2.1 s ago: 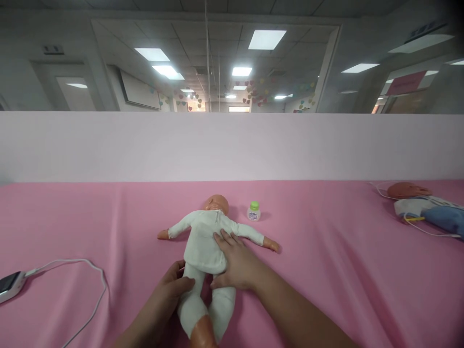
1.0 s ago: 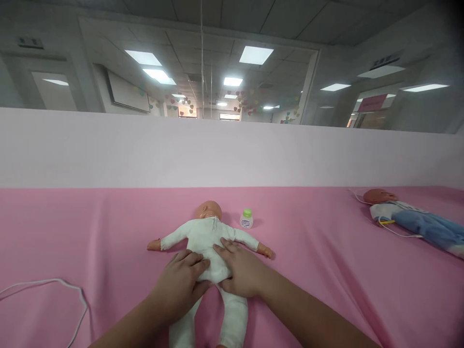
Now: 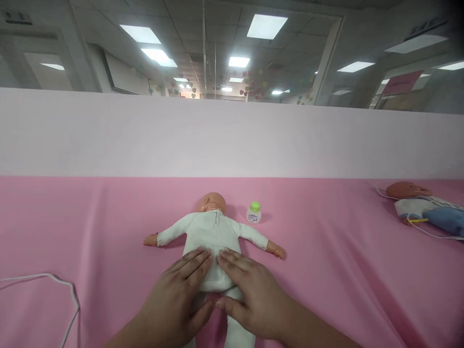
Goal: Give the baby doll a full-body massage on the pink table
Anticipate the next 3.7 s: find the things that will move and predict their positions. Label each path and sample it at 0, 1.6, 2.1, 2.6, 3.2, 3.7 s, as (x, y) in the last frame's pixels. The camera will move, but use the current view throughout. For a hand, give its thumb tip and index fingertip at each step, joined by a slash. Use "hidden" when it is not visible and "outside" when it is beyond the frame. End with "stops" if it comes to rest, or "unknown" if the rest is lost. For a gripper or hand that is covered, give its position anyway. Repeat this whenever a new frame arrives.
baby doll in white outfit: (212, 255) (215, 275) (216, 282) stops
left hand: (208, 299)/(216, 259) (210, 289)/(220, 264) (215, 282)/(219, 252) (219, 289)/(217, 248) (219, 285)/(208, 244) (192, 256)/(189, 260)
right hand: (213, 312)/(214, 262) (222, 289)/(215, 271) (220, 278)/(218, 250) (223, 275)/(218, 246) (222, 272)/(229, 240) (230, 266)/(230, 239)

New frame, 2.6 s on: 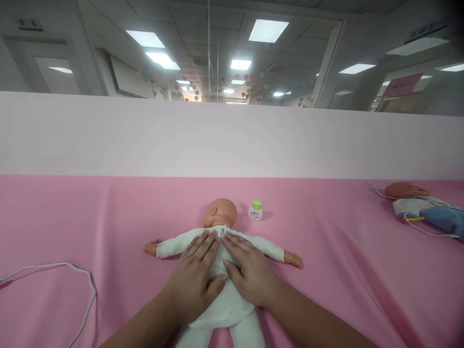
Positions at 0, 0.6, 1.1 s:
left hand: (223, 276)/(222, 240) (224, 274)/(213, 238) (199, 247)/(196, 251)
right hand: (227, 265)/(222, 239) (226, 262)/(232, 234) (233, 256)/(233, 233)

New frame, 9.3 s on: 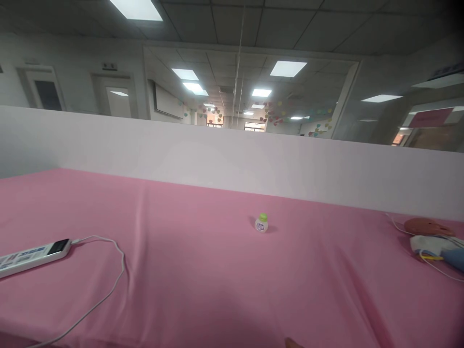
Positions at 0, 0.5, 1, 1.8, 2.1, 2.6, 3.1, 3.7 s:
baby doll in white outfit: hidden hidden (232, 268) (228, 253) (227, 252) (227, 255) (226, 256) (226, 259)

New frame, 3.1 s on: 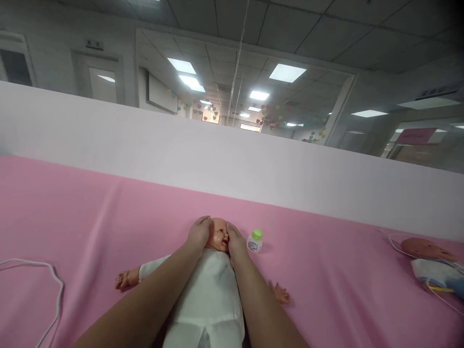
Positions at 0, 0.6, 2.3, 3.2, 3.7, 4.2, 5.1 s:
right hand: (227, 223)/(223, 222) (226, 225)/(226, 220) (228, 227)/(229, 222) (227, 230)/(224, 223) (222, 226)/(225, 227) (227, 232)/(225, 224) (227, 225)/(224, 226)

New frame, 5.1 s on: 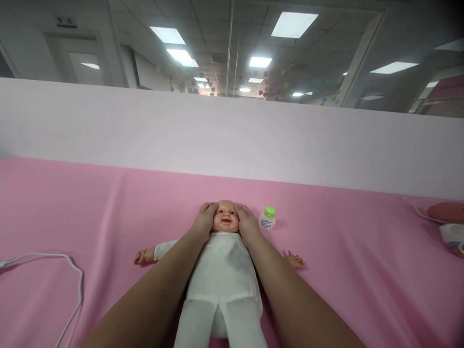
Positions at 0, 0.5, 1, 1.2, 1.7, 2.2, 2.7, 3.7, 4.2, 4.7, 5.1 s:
right hand: (235, 205)/(233, 206) (239, 217)/(234, 205) (235, 209)/(233, 205) (231, 207)/(232, 206) (237, 206)/(233, 205) (233, 207)/(233, 206) (232, 206)/(233, 206) (233, 207)/(233, 201) (230, 209)/(233, 204) (235, 205)/(233, 202) (236, 211)/(234, 202)

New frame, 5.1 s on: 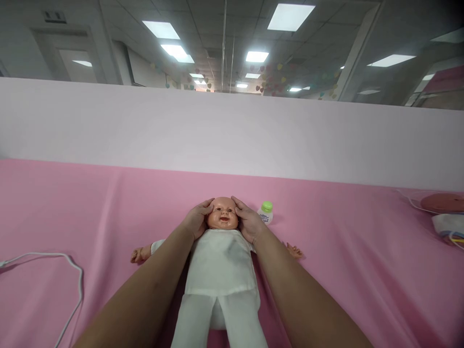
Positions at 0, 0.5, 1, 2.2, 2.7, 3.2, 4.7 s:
right hand: (233, 207)/(232, 198) (227, 208)/(232, 200) (232, 203)/(231, 197) (228, 207)/(231, 197) (229, 204)/(229, 196) (228, 212)/(230, 196) (223, 229)/(233, 200)

